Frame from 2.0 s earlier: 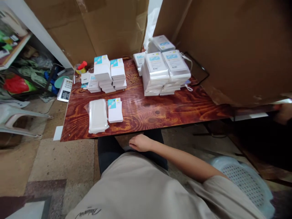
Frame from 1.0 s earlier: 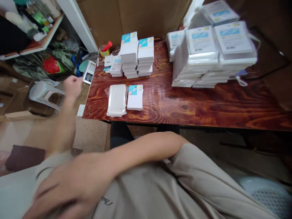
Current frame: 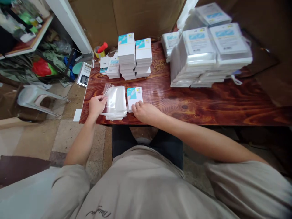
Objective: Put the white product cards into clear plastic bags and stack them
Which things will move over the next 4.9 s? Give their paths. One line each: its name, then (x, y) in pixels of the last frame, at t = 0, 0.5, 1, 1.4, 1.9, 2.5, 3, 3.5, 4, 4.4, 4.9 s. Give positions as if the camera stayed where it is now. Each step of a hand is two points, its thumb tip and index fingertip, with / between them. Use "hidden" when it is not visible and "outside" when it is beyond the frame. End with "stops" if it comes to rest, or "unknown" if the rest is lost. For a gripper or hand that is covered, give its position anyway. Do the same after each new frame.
clear plastic bag: (109, 99) (103, 94) (110, 94) (108, 100) (104, 93) (111, 100) (135, 89) (155, 97) (156, 93) stops
white product card: (135, 97) (143, 90) (134, 113) (132, 112) (127, 105) (113, 100) (135, 88) (156, 95) stops
clear plastic bag: hidden hidden hidden hidden hidden hidden (116, 98) (114, 100) (103, 97) (103, 89) (111, 95)
white product card: hidden (134, 95) (134, 95) (134, 95) (134, 95) (134, 95) (134, 95) (134, 95) (135, 97) (145, 88) (139, 107)
left hand: (107, 97)/(106, 97) (101, 96)/(100, 97) (110, 95)/(110, 98) (112, 95)/(112, 99) (116, 98)/(115, 100) (119, 103)/(120, 101) (122, 109)/(121, 108) (112, 104)/(103, 99) (105, 100)/(106, 106) (107, 94)/(107, 99) (114, 94)/(112, 100)
right hand: (137, 109)/(137, 109) (151, 99)/(150, 98) (142, 113)/(142, 117) (139, 111)/(141, 115) (133, 105)/(134, 109) (122, 108)/(128, 106) (144, 95)/(146, 95) (149, 104)/(153, 99) (140, 110)/(139, 111) (155, 96)/(156, 101) (149, 108)/(153, 114)

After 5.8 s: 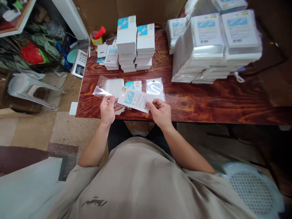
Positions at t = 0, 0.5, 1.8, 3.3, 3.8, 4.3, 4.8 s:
clear plastic bag: (108, 89) (126, 96) (157, 91) (157, 91) hidden hidden hidden
white product card: (135, 99) (128, 98) (157, 90) (157, 90) hidden hidden hidden
clear plastic bag: hidden (110, 91) (110, 89) (128, 96) (156, 92) (156, 89) (156, 89)
white product card: (134, 86) (134, 86) (134, 93) (127, 94) (156, 91) stops
clear plastic bag: hidden hidden hidden (111, 96) (114, 95) (105, 88) (103, 87)
white product card: hidden hidden hidden (139, 88) (139, 88) (134, 93) (136, 90)
left hand: (115, 95)/(113, 99) (127, 103)/(126, 101) (112, 92)/(112, 94) (137, 108)/(136, 106) (113, 97)/(106, 97) (103, 93)/(105, 96) (101, 91)/(104, 91)
right hand: (146, 102)/(148, 107) (134, 110)/(139, 105) (138, 107)/(138, 107) (135, 108)/(139, 101) (155, 96)/(161, 91) (138, 106)/(139, 107) (147, 97)/(146, 97)

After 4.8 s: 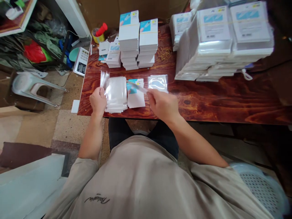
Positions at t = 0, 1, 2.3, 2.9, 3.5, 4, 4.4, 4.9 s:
clear plastic bag: (105, 85) (104, 86) (159, 87) (159, 89) (159, 89) (159, 89) (159, 89) hidden
white product card: (138, 88) (134, 99) (159, 84) (159, 88) (159, 88) (159, 88) (159, 88) hidden
clear plastic bag: hidden hidden (115, 93) (110, 84) (109, 79) (122, 90) (130, 97) (159, 91)
white product card: (136, 97) (136, 97) (136, 97) (136, 92) (136, 100) (133, 97) (128, 95) (159, 90)
left hand: (103, 89)/(105, 89) (118, 93)/(116, 95) (114, 94)/(106, 91) (106, 87)/(108, 91) (114, 88)/(114, 93) (129, 103)/(128, 100) (135, 106)/(133, 105) (115, 95)/(108, 94)
right hand: (149, 95)/(148, 95) (142, 100)/(142, 102) (161, 94)/(166, 100) (137, 108)/(137, 106) (148, 102)/(151, 107) (140, 104)/(144, 111) (139, 106)/(145, 106) (165, 94)/(169, 91)

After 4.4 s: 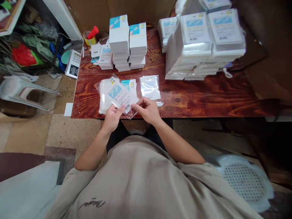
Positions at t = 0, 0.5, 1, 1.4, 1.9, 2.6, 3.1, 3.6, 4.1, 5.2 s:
clear plastic bag: (120, 96) (150, 91) (150, 87) (150, 87) (150, 87) (150, 87) hidden hidden hidden hidden
white product card: (120, 94) (151, 90) (150, 86) (150, 86) (150, 86) (150, 86) hidden hidden hidden hidden
clear plastic bag: (104, 96) (110, 94) (101, 87) (100, 88) (101, 81) (115, 93) (150, 91) (150, 87) stops
white product card: (131, 86) (131, 86) (129, 92) (133, 94) (134, 97) (115, 93) (150, 89) (150, 86) stops
clear plastic bag: hidden hidden hidden hidden hidden hidden (110, 94) (101, 89) (101, 82) (136, 86)
white product card: hidden hidden hidden (129, 84) (129, 84) (129, 84) (129, 84) (129, 92) (125, 100) (136, 84)
left hand: (128, 106)/(127, 105) (109, 96)/(102, 96) (102, 88)/(101, 91) (102, 85)/(101, 89) (113, 89)/(111, 91) (124, 101)/(124, 98) (108, 96)/(101, 96) (99, 90)/(99, 93) (103, 85)/(104, 91) (114, 93)/(111, 94)
right hand: (133, 105)/(138, 106) (157, 93)/(161, 90) (133, 106)/(133, 107) (139, 100)/(140, 102) (145, 94)/(147, 101) (129, 106)/(136, 103) (157, 95)/(161, 92) (134, 104)/(134, 104) (138, 101)/(138, 107) (146, 92)/(148, 94)

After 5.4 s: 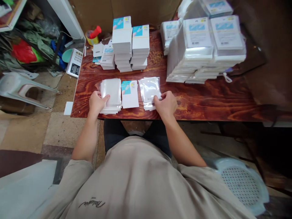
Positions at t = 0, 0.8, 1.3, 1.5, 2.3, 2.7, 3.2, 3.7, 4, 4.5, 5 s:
clear plastic bag: (110, 94) (98, 81) (101, 85) (105, 84) (135, 92) (151, 90) stops
white product card: (130, 94) (138, 88) (127, 106) (129, 101) (134, 90) (151, 90) stops
clear plastic bag: hidden hidden hidden hidden (110, 91) (111, 94) (103, 87) (95, 79) (103, 85) (103, 83) (116, 92)
white product card: hidden (130, 88) (130, 88) (130, 88) (130, 88) (130, 88) (130, 93) (124, 106) (128, 100) (131, 102) (123, 96)
left hand: (109, 96)/(102, 95) (99, 84)/(101, 88) (102, 83)/(103, 91) (104, 83)/(105, 90) (121, 97)/(118, 96) (109, 96)/(104, 97) (101, 90)/(103, 96) (99, 87)/(103, 89) (107, 90)/(110, 94) (108, 89)/(111, 93) (125, 100)/(124, 98)
right hand: (157, 96)/(162, 96) (145, 93)/(146, 98) (138, 105)/(144, 109) (141, 102)/(145, 106) (143, 96)/(146, 91) (141, 99)/(145, 92) (137, 104)/(136, 106) (134, 105)/(139, 110) (137, 101)/(141, 106) (141, 102)/(144, 107) (134, 102)/(139, 107)

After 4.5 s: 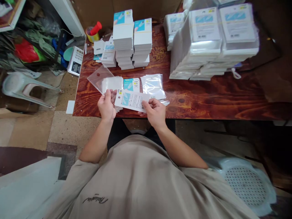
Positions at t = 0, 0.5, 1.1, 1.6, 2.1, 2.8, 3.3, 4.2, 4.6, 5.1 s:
clear plastic bag: (103, 81) (117, 91) (153, 89) (154, 87) (154, 87) (154, 87) hidden hidden hidden hidden
white product card: (132, 100) (124, 94) (153, 87) (154, 86) (154, 86) (154, 86) hidden hidden hidden hidden
clear plastic bag: hidden hidden (112, 93) (99, 80) (105, 81) (129, 94) (154, 88) (155, 86) stops
white product card: (131, 85) (131, 85) (131, 85) (133, 91) (133, 102) (129, 92) (154, 87) stops
clear plastic bag: hidden hidden hidden hidden hidden (109, 92) (112, 93) (106, 87) (110, 82) (115, 86)
white product card: hidden hidden hidden hidden (134, 84) (134, 84) (134, 84) (135, 101) (138, 95) (129, 96)
left hand: (109, 88)/(112, 92) (126, 99)/(125, 96) (113, 94)/(105, 91) (102, 86)/(103, 88) (110, 85)/(110, 90) (137, 103)/(134, 102) (111, 96)/(104, 94) (110, 82)/(110, 88) (117, 88)/(115, 90) (130, 99)/(128, 97)
right hand: (142, 100)/(146, 105) (135, 101)/(141, 106) (159, 92)/(164, 89) (137, 104)/(136, 105) (145, 102)/(149, 107) (138, 103)/(142, 91) (150, 94)/(153, 88) (148, 102)/(152, 106) (152, 97)/(153, 102) (137, 106)/(141, 102)

